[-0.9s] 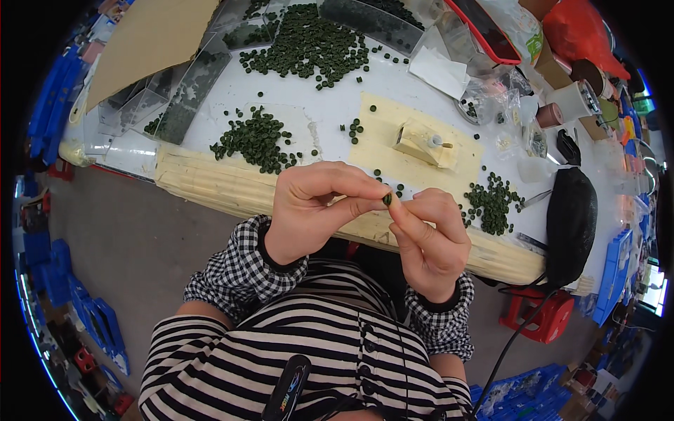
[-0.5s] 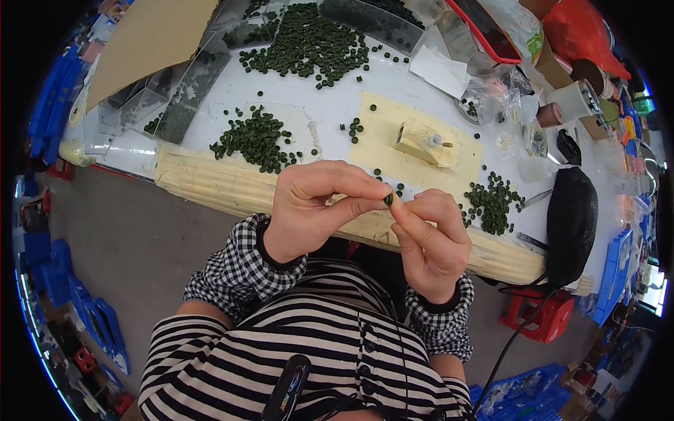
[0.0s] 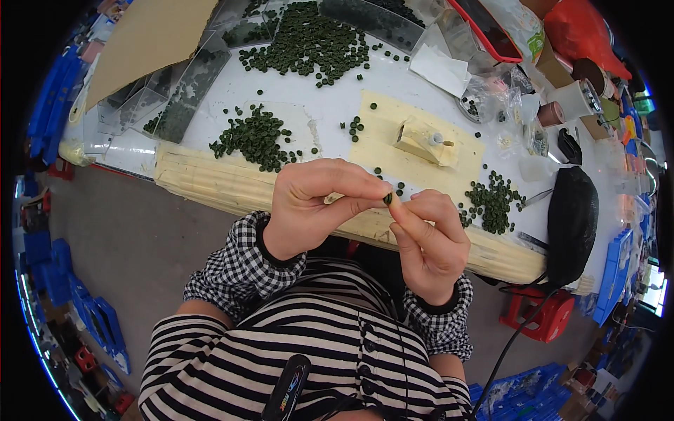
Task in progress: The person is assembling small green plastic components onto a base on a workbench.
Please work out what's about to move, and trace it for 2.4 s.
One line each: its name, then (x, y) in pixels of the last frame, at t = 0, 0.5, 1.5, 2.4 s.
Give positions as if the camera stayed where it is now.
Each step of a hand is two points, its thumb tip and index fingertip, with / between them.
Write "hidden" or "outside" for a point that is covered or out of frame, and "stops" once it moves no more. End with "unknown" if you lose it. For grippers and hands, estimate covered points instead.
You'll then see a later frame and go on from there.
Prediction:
left hand: (373, 203)/(382, 193) (378, 203)/(388, 185) (375, 195)/(389, 182) (362, 186)/(367, 175)
right hand: (391, 224)/(389, 201) (398, 218)/(396, 195) (392, 216)/(394, 192) (457, 176)/(463, 158)

